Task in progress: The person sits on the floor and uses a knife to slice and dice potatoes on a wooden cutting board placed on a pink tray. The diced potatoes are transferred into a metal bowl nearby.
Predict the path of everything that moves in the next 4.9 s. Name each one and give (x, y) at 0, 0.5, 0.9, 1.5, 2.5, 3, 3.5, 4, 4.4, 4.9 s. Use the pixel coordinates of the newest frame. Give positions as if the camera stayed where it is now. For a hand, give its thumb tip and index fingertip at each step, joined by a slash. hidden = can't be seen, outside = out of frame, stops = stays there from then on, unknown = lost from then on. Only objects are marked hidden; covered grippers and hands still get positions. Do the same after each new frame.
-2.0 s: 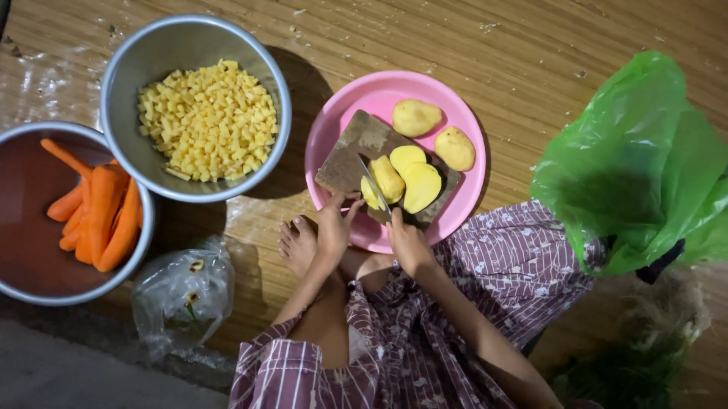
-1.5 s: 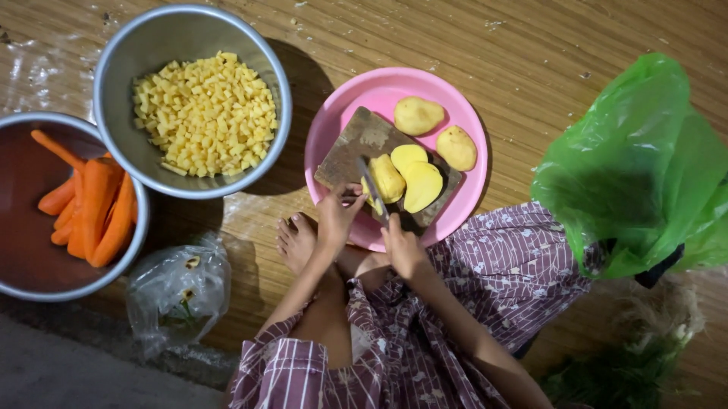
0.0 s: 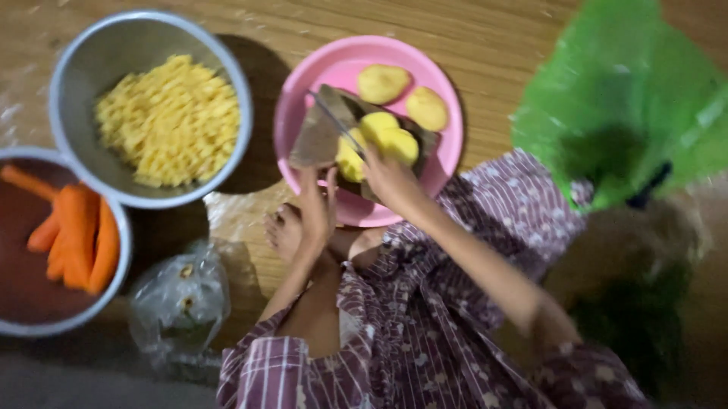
kitchen knife: (340, 127) (269, 157) (408, 130) (442, 191) (386, 194) (371, 197) (361, 193) (362, 196) (353, 192) (369, 196)
stack of cut potato pieces: (350, 156) (350, 156) (350, 156) (354, 187) (344, 185) (344, 188) (348, 186) stops
left hand: (335, 164)/(327, 159) (646, 337)/(645, 261) (403, 286)/(415, 283) (337, 209)/(366, 182) (358, 205)/(332, 180) (364, 204)/(335, 180) (355, 200)/(339, 186) (348, 198)/(335, 187) (350, 199)/(338, 187) (347, 208)/(332, 177)
right hand: (365, 167)/(366, 145) (386, 169)/(384, 160) (418, 183)/(426, 170) (442, 239)/(452, 214) (396, 238)/(399, 232) (393, 250)/(387, 223) (380, 228)/(378, 213) (387, 245)/(378, 218) (371, 230)/(370, 211) (386, 240)/(387, 221)

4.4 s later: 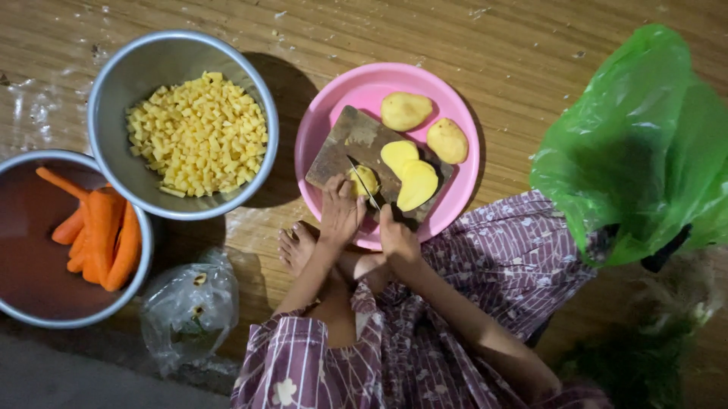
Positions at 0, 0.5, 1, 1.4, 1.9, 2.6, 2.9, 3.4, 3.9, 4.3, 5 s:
kitchen knife: (367, 191) (384, 196) (375, 201) (366, 182) (362, 187) (362, 184) (359, 190) (352, 181) (354, 185) (353, 176) (347, 180)
left hand: (364, 198)/(353, 185) (360, 206)/(349, 174) (354, 198)/(348, 185) (355, 197)/(346, 180) (347, 198)/(343, 185) (352, 199)/(340, 180) (350, 195)/(339, 190) (350, 194)/(340, 185) stops
right hand: (383, 231)/(383, 212) (398, 242)/(400, 224) (400, 240)/(396, 222) (380, 219)/(383, 205) (384, 231)/(380, 211) (376, 229)/(381, 214) (377, 239)/(377, 222) (369, 223)/(374, 206) (374, 235)/(373, 212) (372, 224)/(372, 205) (366, 224)/(369, 202)

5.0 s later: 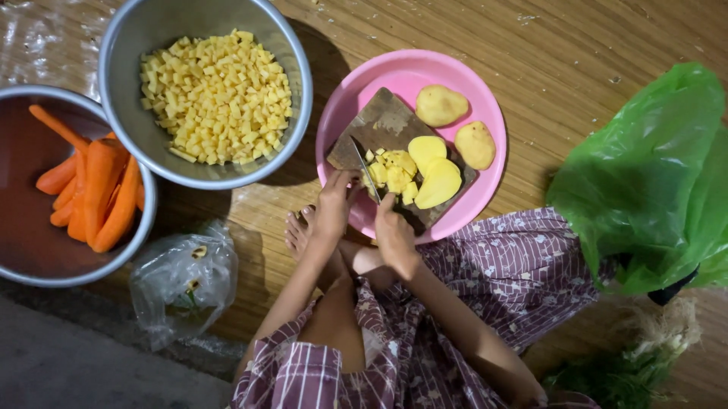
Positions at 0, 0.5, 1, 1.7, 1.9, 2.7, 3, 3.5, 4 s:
kitchen knife: (367, 173) (453, 189) (451, 197) (444, 199) (447, 197) (457, 186) (455, 189) (427, 190) (447, 201)
stack of cut potato pieces: (390, 172) (411, 172) (432, 174) (411, 194) (401, 201) (390, 201) (384, 175) (384, 175) (398, 194)
left hand: (364, 186)/(362, 176) (421, 181)/(404, 152) (446, 204)/(441, 173) (421, 213)/(420, 199) (405, 207)/(402, 194) (378, 200)/(371, 191) (425, 189)/(425, 166) (423, 212)/(418, 195) (387, 194)/(389, 187)
right hand: (380, 222)/(386, 199) (442, 226)/(450, 223) (437, 237)/(446, 227) (435, 236)/(444, 229) (439, 238)/(448, 229) (442, 231)/(454, 222) (443, 231)/(453, 221) (417, 230)/(427, 217) (433, 242)/(445, 227)

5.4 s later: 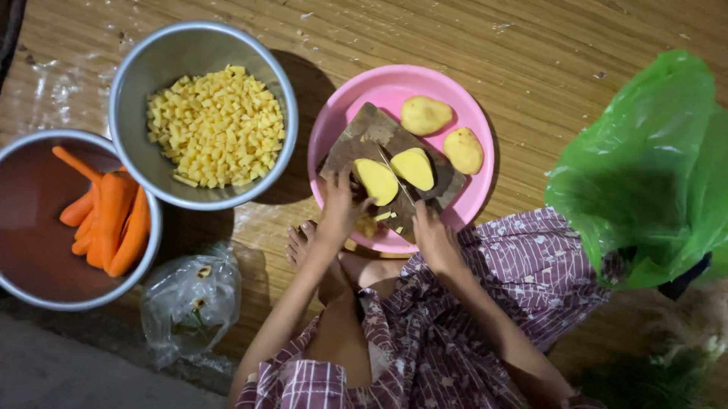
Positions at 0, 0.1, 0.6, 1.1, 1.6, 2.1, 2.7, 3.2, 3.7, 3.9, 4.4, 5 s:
kitchen knife: (399, 180) (398, 180) (396, 188) (395, 192) (398, 195) (398, 195) (394, 186) (385, 178) (392, 197) (389, 196) (389, 195) (382, 190)
left hand: (374, 200)/(349, 165) (383, 203)/(353, 159) (376, 212)/(351, 161) (374, 215)/(353, 170) (367, 214)/(356, 155) (373, 217)/(360, 165) (383, 210)/(356, 159) (381, 212)/(363, 169) (378, 214)/(359, 171) (380, 215)/(362, 174) (381, 214)/(361, 172) (385, 212)/(363, 171)
right hand: (413, 223)/(416, 209) (409, 221)/(412, 207) (400, 238)/(404, 220) (405, 239)/(409, 224) (404, 240)/(407, 224) (403, 242)/(407, 225) (404, 232)/(408, 216) (398, 225)/(397, 211) (406, 249)/(407, 225) (403, 242)/(403, 222) (402, 237)/(402, 215) (397, 238)/(394, 219)

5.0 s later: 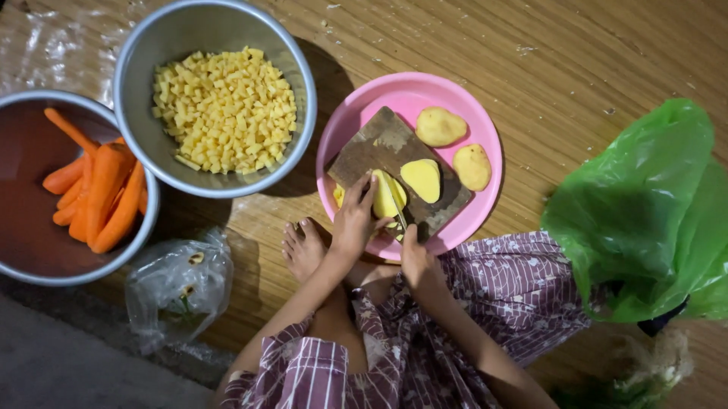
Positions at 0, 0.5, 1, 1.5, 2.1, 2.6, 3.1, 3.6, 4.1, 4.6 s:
kitchen knife: (396, 204) (394, 189) (406, 215) (411, 228) (406, 210) (394, 203) (393, 202) (393, 202) (395, 197) (391, 187)
large oval potato slice: (388, 194) (390, 195) (392, 197) (389, 198) (390, 199) (394, 201) (398, 209) (396, 207) (401, 204) (399, 191)
left hand: (392, 224)/(375, 180) (388, 226)/(376, 183) (392, 225)/(381, 179) (392, 227)/(378, 180) (391, 222)/(374, 187) (393, 226)/(378, 191) (391, 224)/(374, 194) (390, 223)/(372, 196) (388, 218)/(371, 186) (393, 213)/(375, 186)
right hand: (406, 256)/(404, 236) (407, 239)/(408, 228) (424, 247)/(432, 255) (430, 255)/(437, 281) (419, 251)/(425, 224) (405, 239)/(403, 225) (406, 241)/(404, 233) (410, 243)/(403, 237) (412, 239)/(409, 223) (402, 232)/(393, 226)

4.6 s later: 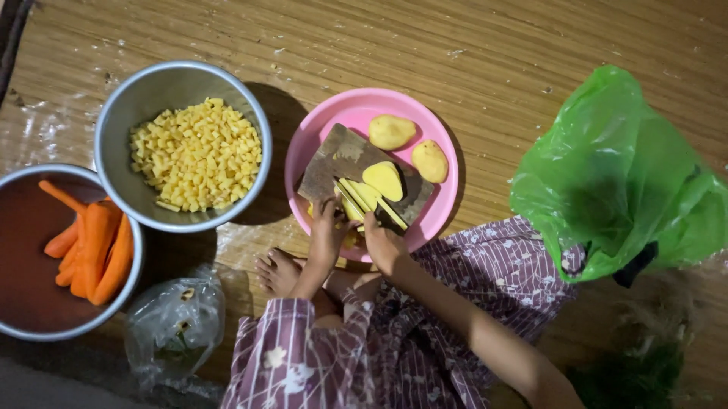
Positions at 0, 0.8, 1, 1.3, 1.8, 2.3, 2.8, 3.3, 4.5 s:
kitchen knife: (351, 198) (355, 206) (356, 207) (354, 212) (424, 228) (504, 235) (525, 247) (534, 249) (447, 154)
large oval potato slice: (357, 199) (366, 206) (368, 205) (370, 211) (385, 219) (419, 225) (404, 222) (404, 222) (400, 211)
smaller potato slice: (384, 180) (384, 180) (384, 180) (384, 180) (384, 180) (384, 180) (384, 180) (384, 180) (437, 159)
left hand: (363, 222)/(341, 200) (363, 227)/(342, 210) (366, 230)/(345, 217) (367, 237)/(345, 227) (384, 246)/(386, 230) (406, 213)/(407, 209) (488, 241)/(498, 219) (458, 228)/(450, 219) (397, 240)/(394, 195)
right hand: (368, 237)/(362, 234) (377, 252)/(372, 239) (378, 249)/(372, 246) (377, 247)/(370, 244) (430, 249)/(439, 234) (491, 271)/(500, 263) (509, 278)/(518, 272) (514, 276)/(519, 271) (442, 187)/(459, 172)

